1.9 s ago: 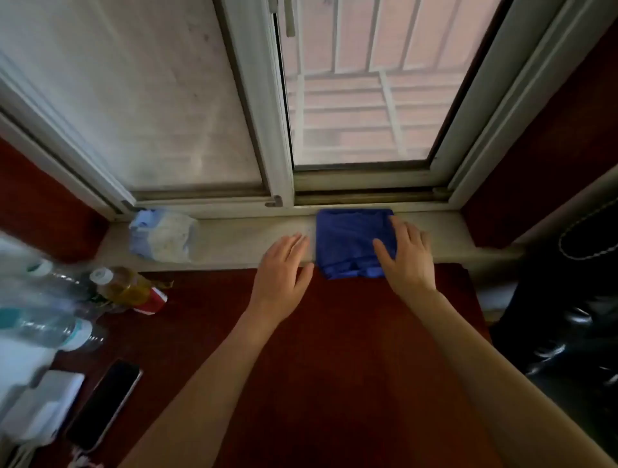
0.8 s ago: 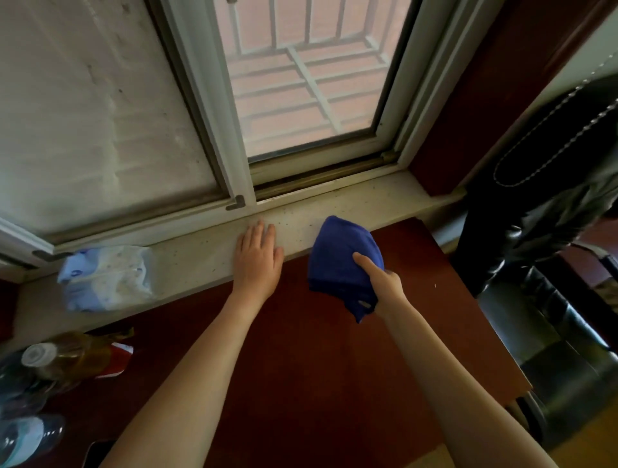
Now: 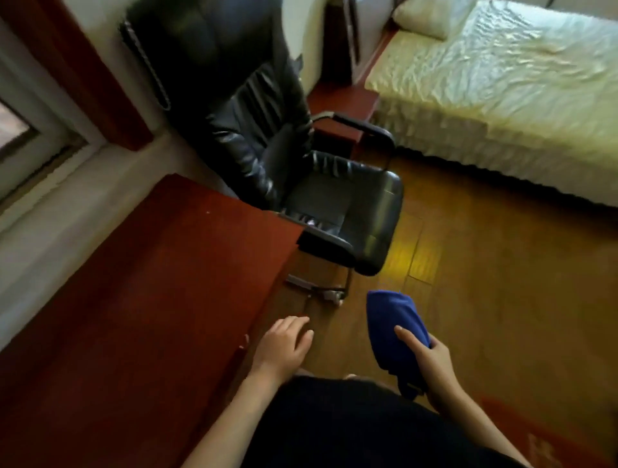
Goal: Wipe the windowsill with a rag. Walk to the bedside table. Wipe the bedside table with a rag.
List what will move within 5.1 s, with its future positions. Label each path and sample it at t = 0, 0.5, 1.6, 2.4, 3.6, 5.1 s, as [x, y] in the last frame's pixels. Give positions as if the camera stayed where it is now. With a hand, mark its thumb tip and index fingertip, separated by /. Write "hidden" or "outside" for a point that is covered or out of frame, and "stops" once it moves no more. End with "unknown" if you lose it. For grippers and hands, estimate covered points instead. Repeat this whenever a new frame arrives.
blue cloth rag: [397, 336] [555, 347] [611, 85] [461, 9] [340, 91] [357, 95]
left hand: [311, 328]/[309, 314] [462, 265]/[456, 259] [522, 92]/[514, 97] [431, 36]/[422, 44] [330, 105]/[320, 107] [328, 118]/[318, 118]
right hand: [393, 330]/[399, 328] [554, 340]/[550, 342] [608, 81]/[597, 93] [459, 15]/[459, 19] [339, 91]/[337, 90] [350, 103]/[348, 101]

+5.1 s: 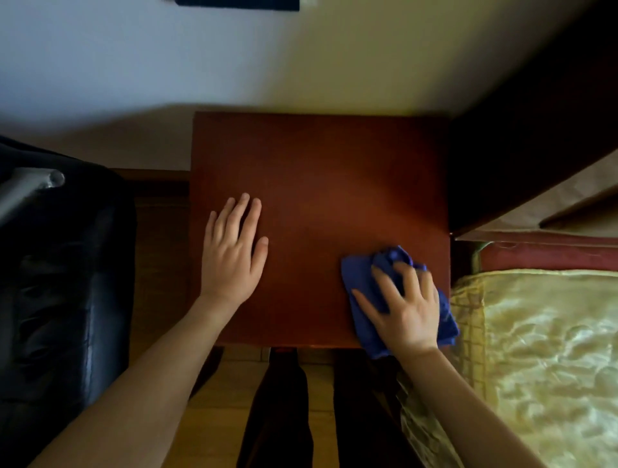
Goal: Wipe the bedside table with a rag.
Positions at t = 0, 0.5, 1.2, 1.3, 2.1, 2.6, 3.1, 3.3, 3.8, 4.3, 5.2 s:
blue cloth rag: [396, 301] [362, 285] [404, 303] [347, 307] [420, 170] [416, 157] [373, 163] [361, 211] [346, 211] [342, 187] [354, 256]
right hand: [363, 280]/[381, 266] [333, 257]/[350, 242] [390, 268]/[409, 268] [320, 279]/[336, 267] [401, 139]/[422, 141] [398, 125]/[420, 126] [339, 140]/[358, 133] [326, 189]/[343, 176] [310, 194]/[327, 176] [303, 166]/[324, 154] [316, 240]/[331, 225]

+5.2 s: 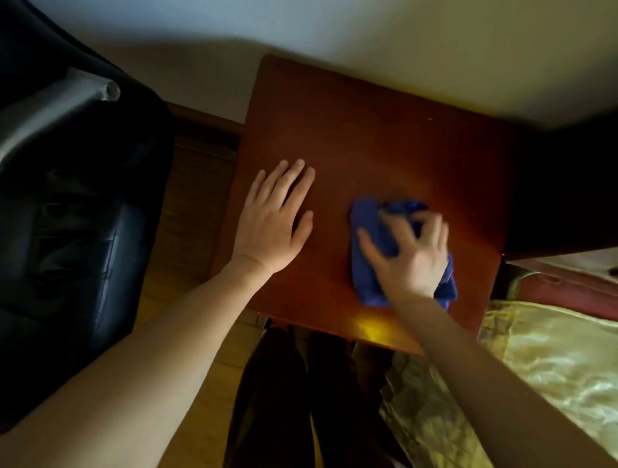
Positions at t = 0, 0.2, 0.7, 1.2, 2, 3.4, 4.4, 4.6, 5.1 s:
blue cloth rag: [401, 254] [414, 188] [445, 234] [450, 195] [379, 169] [363, 280] [355, 292] [388, 306] [370, 260]
right hand: [365, 228]/[383, 216] [387, 153]/[409, 153] [436, 194]/[456, 199] [440, 155]/[462, 162] [345, 144]/[364, 132] [328, 254]/[344, 239] [326, 262]/[344, 249] [356, 272]/[374, 259] [341, 232]/[361, 220]

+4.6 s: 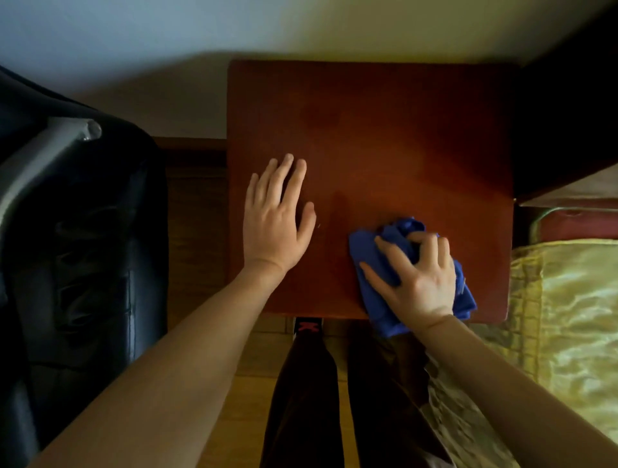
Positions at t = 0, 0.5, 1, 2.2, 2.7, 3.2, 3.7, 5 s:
blue cloth rag: [409, 277] [380, 236] [384, 274] [291, 117] [281, 122] [309, 266] [311, 296] [284, 281]
left hand: [307, 200]/[298, 162] [306, 200]/[297, 162] [276, 187]/[266, 154] [231, 189]/[240, 195] [232, 190]/[239, 197] [229, 208]/[247, 209] [230, 209]/[247, 211] [233, 209]/[250, 215]
right hand: [369, 251]/[385, 235] [345, 216]/[362, 199] [344, 254]/[360, 237] [242, 104]/[265, 89] [232, 113]/[254, 97] [269, 269]/[273, 245] [269, 301]/[271, 274] [247, 258]/[265, 244]

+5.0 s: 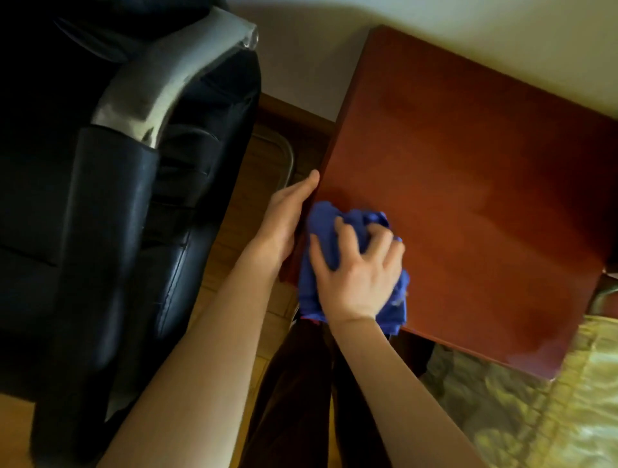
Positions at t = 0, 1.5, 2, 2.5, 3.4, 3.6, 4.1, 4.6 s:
blue cloth rag: [352, 268] [393, 297] [438, 249] [503, 167] [370, 265] [418, 133] [420, 194] [407, 286]
left hand: [320, 177]/[331, 190] [320, 173]/[333, 187] [320, 169]/[330, 182] [318, 169]/[328, 181] [317, 176]/[332, 193] [318, 172]/[323, 181] stops
right hand: [323, 233]/[343, 224] [355, 270]/[373, 249] [407, 215]/[428, 203] [478, 125]/[502, 127] [327, 242]/[341, 222] [390, 93]/[414, 93] [396, 155]/[418, 156] [381, 250]/[401, 244]

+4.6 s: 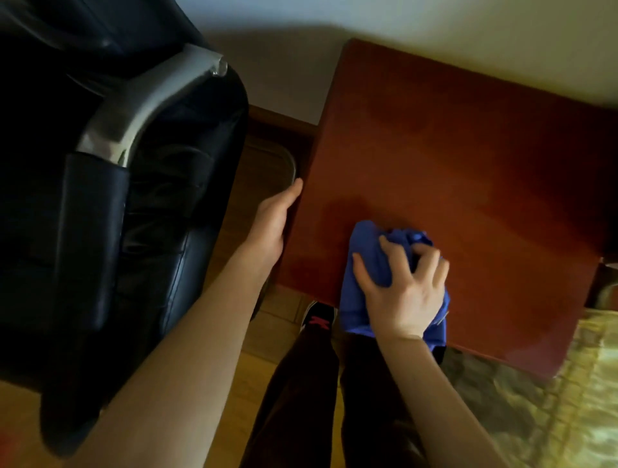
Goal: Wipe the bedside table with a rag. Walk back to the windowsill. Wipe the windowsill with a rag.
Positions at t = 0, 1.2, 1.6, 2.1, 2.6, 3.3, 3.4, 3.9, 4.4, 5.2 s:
blue cloth rag: [393, 284] hidden hidden hidden hidden hidden outside outside hidden hidden

